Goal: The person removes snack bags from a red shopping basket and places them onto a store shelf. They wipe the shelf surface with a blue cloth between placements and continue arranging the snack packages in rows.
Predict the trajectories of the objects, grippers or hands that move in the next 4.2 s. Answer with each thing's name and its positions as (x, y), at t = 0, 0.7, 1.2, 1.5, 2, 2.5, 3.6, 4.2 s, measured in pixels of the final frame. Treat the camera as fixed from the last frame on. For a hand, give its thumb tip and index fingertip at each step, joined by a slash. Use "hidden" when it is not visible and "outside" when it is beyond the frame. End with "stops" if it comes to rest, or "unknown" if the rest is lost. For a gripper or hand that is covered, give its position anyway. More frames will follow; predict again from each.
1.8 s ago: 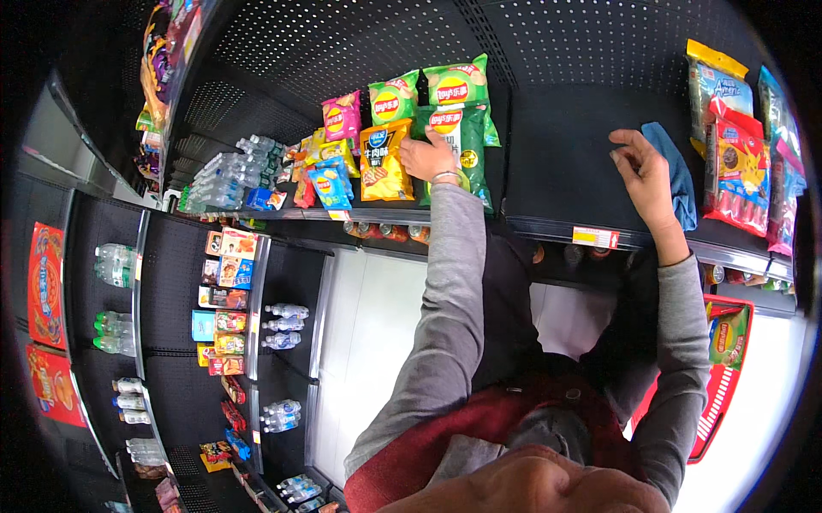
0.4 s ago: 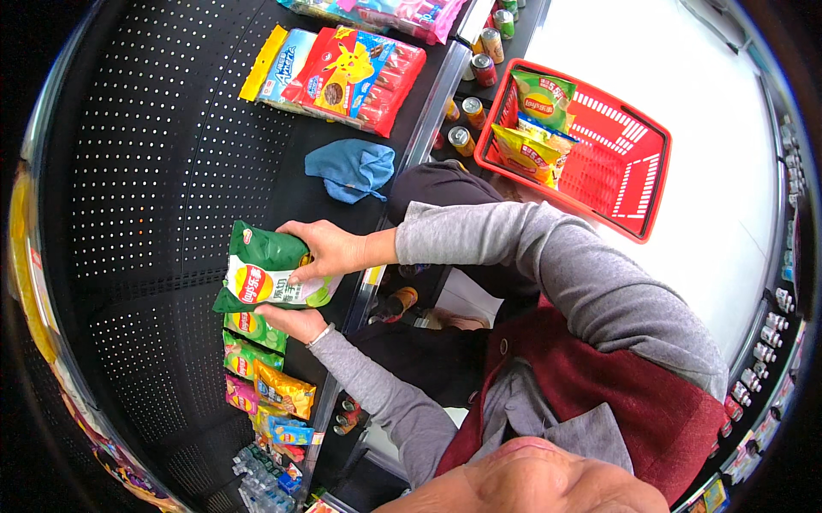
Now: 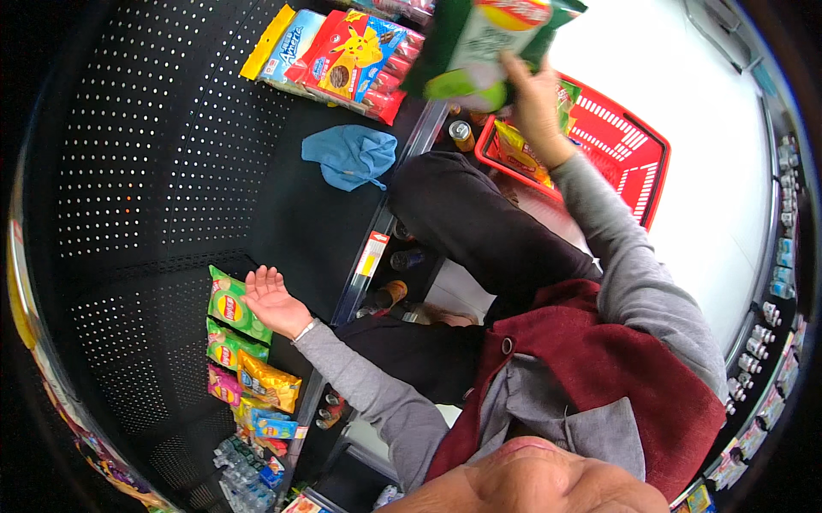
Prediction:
dark green and white Lay's chip bag: (485, 45) (539, 109) (530, 116) stops
light green Lay's chip bag: (235, 307) (235, 307) (235, 307) (243, 301) (246, 281) (265, 225) (298, 121) (549, 72)
left hand: (240, 299)/(250, 271) (234, 312)/(234, 303) (241, 327)/(245, 343) (246, 320)/(252, 329) (240, 303)/(249, 306) (249, 264)/(251, 249) (231, 286)/(244, 262) (236, 281)/(246, 267)
right hand: (498, 60)/(506, 44) (563, 89)/(578, 80) (340, 161)/(321, 149) (303, 247)/(286, 240) (302, 242)/(289, 235) (278, 229)/(269, 203) (333, 134)/(338, 100) (564, 64)/(569, 61)

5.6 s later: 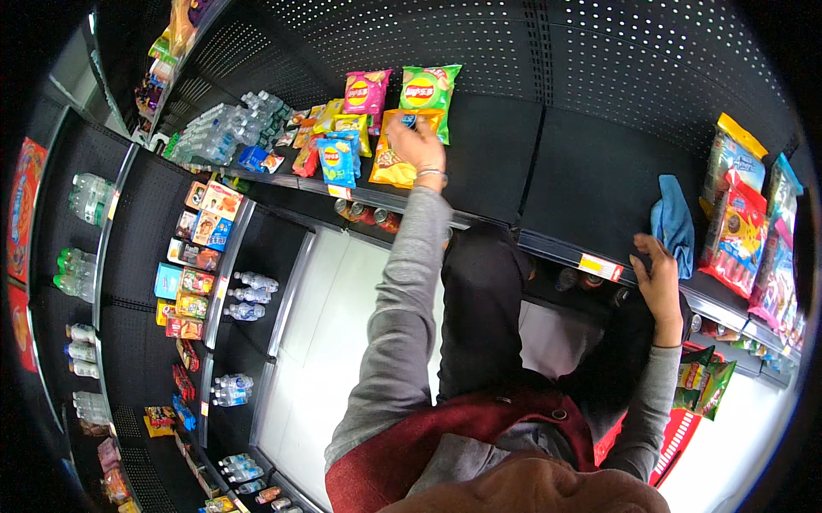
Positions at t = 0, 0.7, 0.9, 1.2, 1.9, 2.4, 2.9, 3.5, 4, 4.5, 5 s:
orange beef-flavor snack bag: (402, 149) (409, 146) (465, 147) (637, 254) (687, 375) (689, 381) (684, 374) (693, 385) stops
left hand: (422, 119)/(403, 115) (373, 149)/(384, 143) (438, 134)/(440, 144) (615, 242)/(607, 241) (565, 176)/(566, 179) (561, 172)/(562, 175) (560, 173)/(562, 175) (560, 171)/(562, 172) (574, 171)/(572, 170) (408, 94)/(390, 97) (404, 121)/(407, 123)
right hand: (636, 258)/(640, 238) (620, 257)/(628, 234) (603, 262)/(630, 230) (641, 319)/(690, 284) (691, 386)/(706, 394) (695, 401)/(704, 406) (695, 393)/(700, 394) (710, 405)/(723, 406) (661, 249)/(665, 234) (617, 230)/(618, 211) (603, 230)/(606, 209)

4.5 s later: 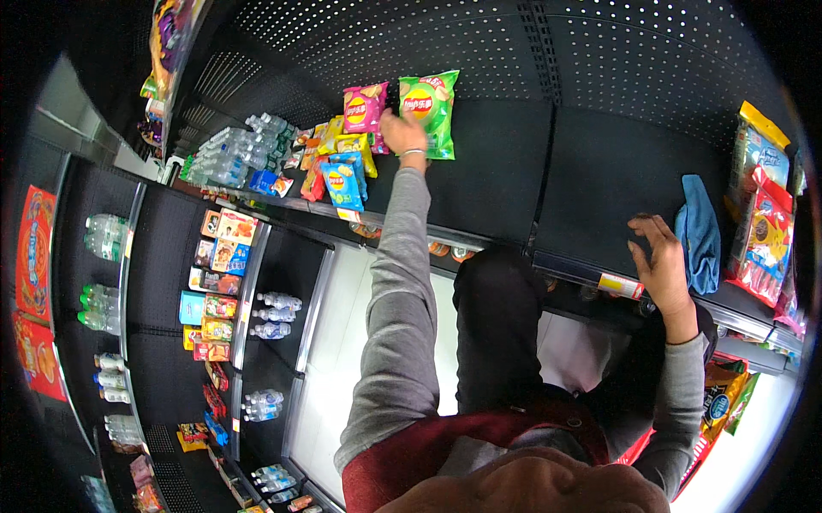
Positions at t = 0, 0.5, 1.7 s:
green Lay's chip bag with pink corner: (428, 114) (439, 120) (746, 386)
left hand: (407, 107)/(390, 111) (408, 135)/(411, 137) (595, 188)/(595, 185)
right hand: (638, 247)/(638, 227) (622, 247)/(625, 225) (745, 413)/(748, 423)

